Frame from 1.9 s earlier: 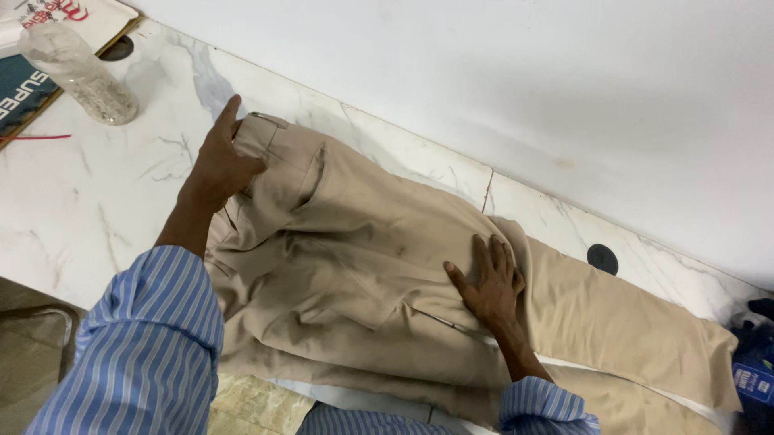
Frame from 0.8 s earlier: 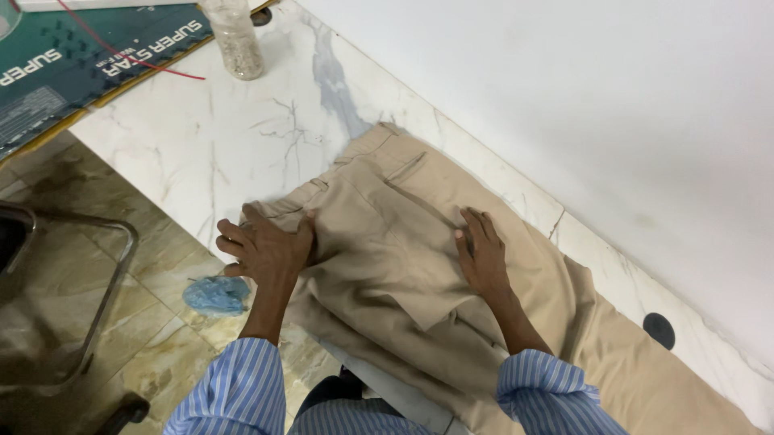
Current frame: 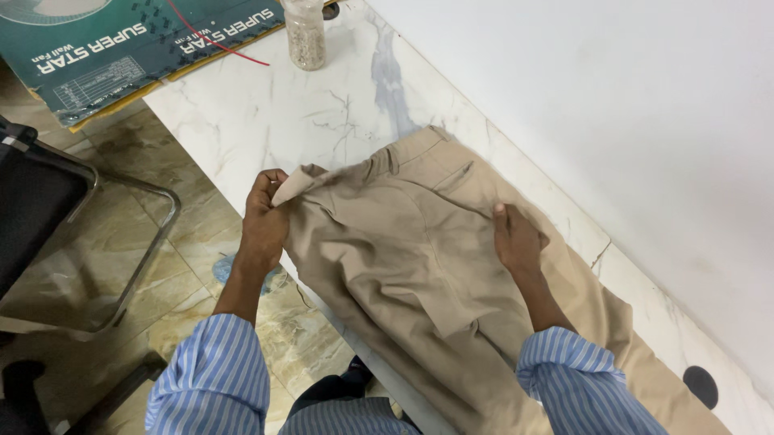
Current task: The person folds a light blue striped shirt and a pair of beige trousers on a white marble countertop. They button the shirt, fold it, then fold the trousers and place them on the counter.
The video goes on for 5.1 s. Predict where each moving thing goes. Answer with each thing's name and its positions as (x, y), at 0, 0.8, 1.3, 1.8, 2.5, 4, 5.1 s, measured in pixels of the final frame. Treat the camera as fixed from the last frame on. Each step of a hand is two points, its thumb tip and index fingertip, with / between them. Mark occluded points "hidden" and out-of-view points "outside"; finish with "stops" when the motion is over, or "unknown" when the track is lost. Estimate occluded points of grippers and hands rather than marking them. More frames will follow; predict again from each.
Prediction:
beige trousers: (474, 314) (503, 334) (506, 322) (484, 293) (484, 297) (466, 310) (457, 276)
left hand: (297, 196)/(293, 179) (441, 346)/(490, 341) (419, 314)/(430, 294) (340, 226)/(336, 222) (333, 267)/(308, 237) (424, 234)/(435, 211) (493, 242)/(488, 200)
right hand: (500, 208)/(497, 215) (534, 192)/(509, 201) (573, 211)/(574, 209) (554, 168)/(539, 152) (463, 250)/(493, 214) (604, 340)/(625, 343) (624, 349)/(660, 354)

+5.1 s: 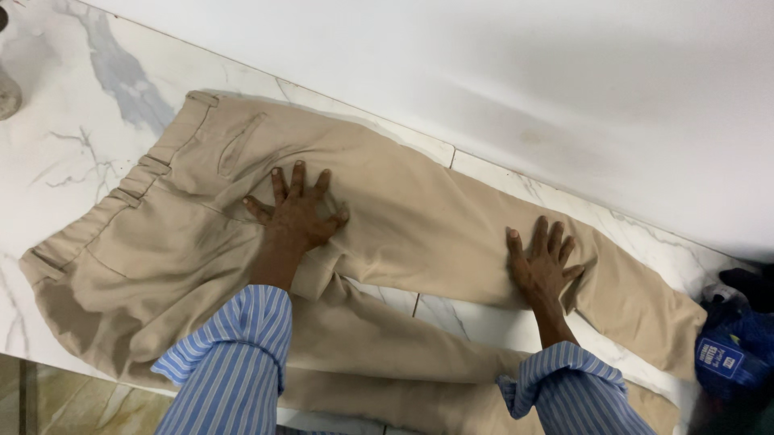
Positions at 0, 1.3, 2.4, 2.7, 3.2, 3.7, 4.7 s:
beige trousers: (341, 261) (338, 252) (312, 219) (316, 213) (320, 223) (311, 227) (340, 254)
left hand: (349, 213)/(327, 175) (349, 173)/(317, 127) (492, 235)/(471, 194) (485, 223)/(465, 184) (472, 215)/(451, 174) (449, 212)/(436, 186) (277, 174)/(271, 160)
right hand: (510, 236)/(543, 221) (602, 260)/(635, 271) (617, 265)/(657, 264) (618, 256)/(655, 252) (632, 251)/(666, 245) (585, 237)/(619, 226) (385, 205)/(413, 177)

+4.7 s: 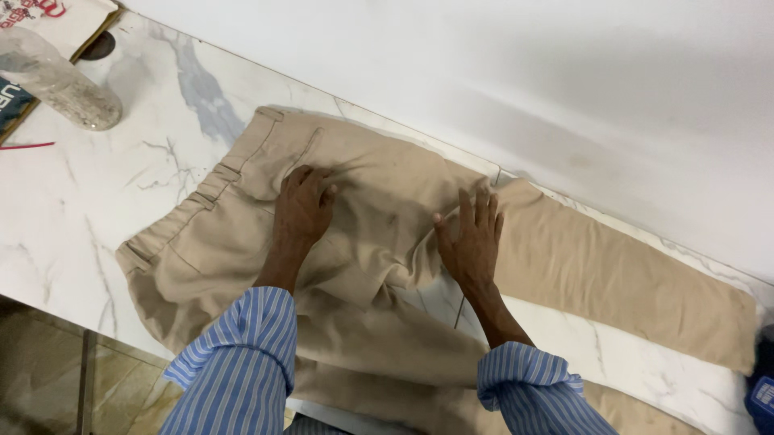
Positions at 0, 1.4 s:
beige trousers: (392, 266) (422, 247)
left hand: (333, 187)/(326, 172) (332, 150)/(324, 121)
right hand: (437, 217)/(464, 190) (406, 183)/(423, 146)

